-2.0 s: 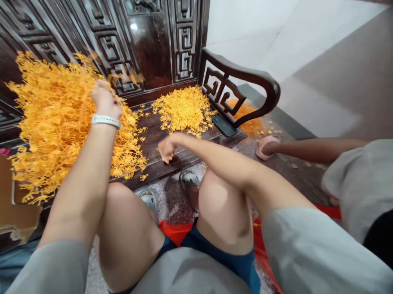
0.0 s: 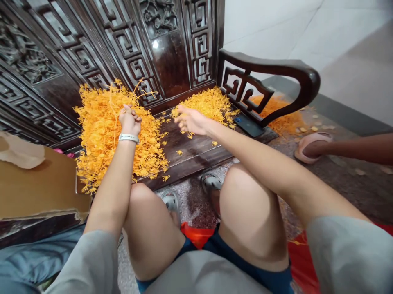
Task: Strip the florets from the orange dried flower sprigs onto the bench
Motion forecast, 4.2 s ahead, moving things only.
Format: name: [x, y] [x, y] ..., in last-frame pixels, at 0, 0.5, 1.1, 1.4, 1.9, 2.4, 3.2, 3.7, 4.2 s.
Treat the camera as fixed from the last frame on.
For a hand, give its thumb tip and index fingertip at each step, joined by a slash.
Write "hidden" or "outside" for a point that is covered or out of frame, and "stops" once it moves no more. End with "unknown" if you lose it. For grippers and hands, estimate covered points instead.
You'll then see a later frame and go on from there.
orange dried flower sprig: [130, 100] [151, 106] [172, 113] [174, 109] [180, 110] [189, 118] [197, 121] [204, 104] [285, 148]
left hand: [125, 102]/[130, 107] [158, 99]/[156, 107] [195, 114]/[188, 122] [196, 103]/[192, 116] [188, 99]/[188, 111] [193, 116]/[193, 122] [194, 130]/[188, 127] [179, 108]/[184, 119] [159, 116]/[161, 116]
right hand: [178, 113]/[176, 118] [172, 167]/[177, 165] [169, 173]/[169, 170] [182, 154]/[183, 153] [201, 141]/[206, 142] [198, 117]/[198, 118] [187, 110]/[191, 113] [187, 98]/[194, 102] [290, 138]/[295, 133]

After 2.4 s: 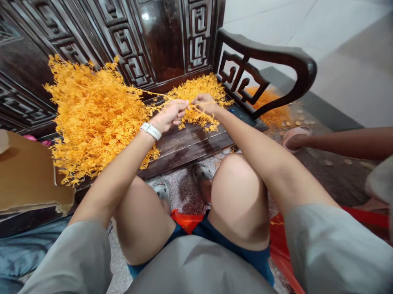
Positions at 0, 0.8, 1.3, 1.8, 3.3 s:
orange dried flower sprig: [183, 104] [192, 107] [201, 87] [275, 138] hidden
left hand: [188, 101]/[187, 108] [189, 117]/[182, 114] [173, 91]/[178, 105] [150, 99]/[153, 100] [145, 100]/[133, 86]
right hand: [193, 103]/[193, 104] [182, 95]/[185, 98] [183, 79]/[190, 85] [282, 128]/[287, 123] [171, 69]/[174, 76]

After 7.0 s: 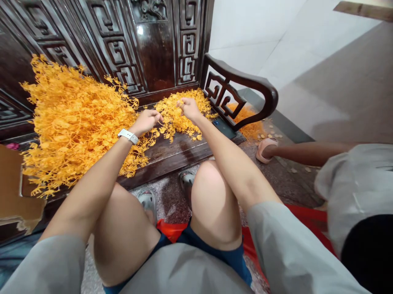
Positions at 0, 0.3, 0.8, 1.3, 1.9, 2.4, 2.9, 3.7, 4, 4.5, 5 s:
orange dried flower sprig: [157, 129] [167, 132] [166, 132] [156, 122] [160, 120] [165, 123] [158, 128] [168, 120] [171, 126] [166, 135] [165, 128]
left hand: [161, 118]/[162, 122] [170, 123]/[169, 127] [169, 124]/[167, 128] [158, 113]/[159, 115] [159, 119]/[158, 117] [167, 120]/[163, 117] [164, 117]/[162, 120] [166, 117]/[170, 115] [175, 118]/[171, 118] [171, 120]/[168, 125] [168, 121]/[165, 123]
right hand: [175, 103]/[177, 107] [186, 108]/[184, 109] unknown

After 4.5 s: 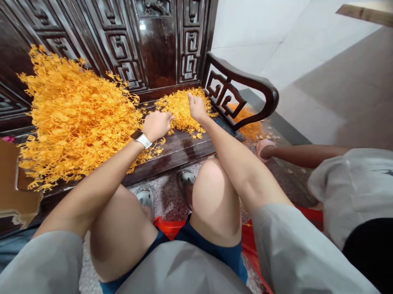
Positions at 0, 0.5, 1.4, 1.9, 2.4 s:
orange dried flower sprig: [166, 132] [165, 125] [154, 109] [155, 98] [150, 99]
left hand: [172, 118]/[168, 122] [169, 118]/[165, 121] [155, 104]/[155, 112] [150, 78]/[154, 97] [143, 76]/[146, 98]

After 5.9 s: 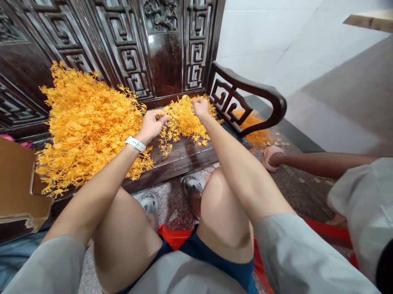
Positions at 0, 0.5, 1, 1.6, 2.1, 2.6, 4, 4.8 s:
orange dried flower sprig: [169, 118] [160, 116] [163, 106] [158, 109] [160, 109] [156, 110] [166, 103] [155, 107]
left hand: [169, 116]/[168, 121] [159, 115]/[160, 119] [164, 102]/[164, 107] [160, 96]/[159, 104] [165, 114]/[163, 122] [162, 106]/[162, 114] [174, 112]/[173, 113] [165, 114]/[162, 113]

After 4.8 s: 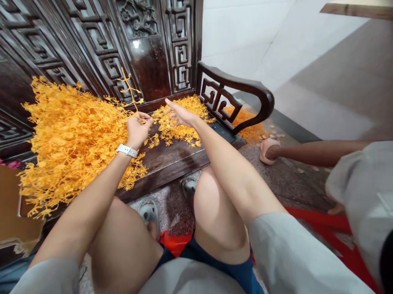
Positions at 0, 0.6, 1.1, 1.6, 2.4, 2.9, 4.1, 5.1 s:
orange dried flower sprig: [141, 113] [147, 113] [139, 116] [145, 122] [152, 112] [151, 116] [141, 114] [141, 116]
left hand: [153, 119]/[149, 118] [159, 123]/[159, 127] [151, 117]/[153, 122] [147, 123]/[146, 120] [156, 121]/[158, 117] [150, 114]/[153, 113] [124, 96]/[136, 114] [122, 95]/[140, 110]
right hand: [162, 100]/[165, 115] [161, 101]/[170, 107] unknown

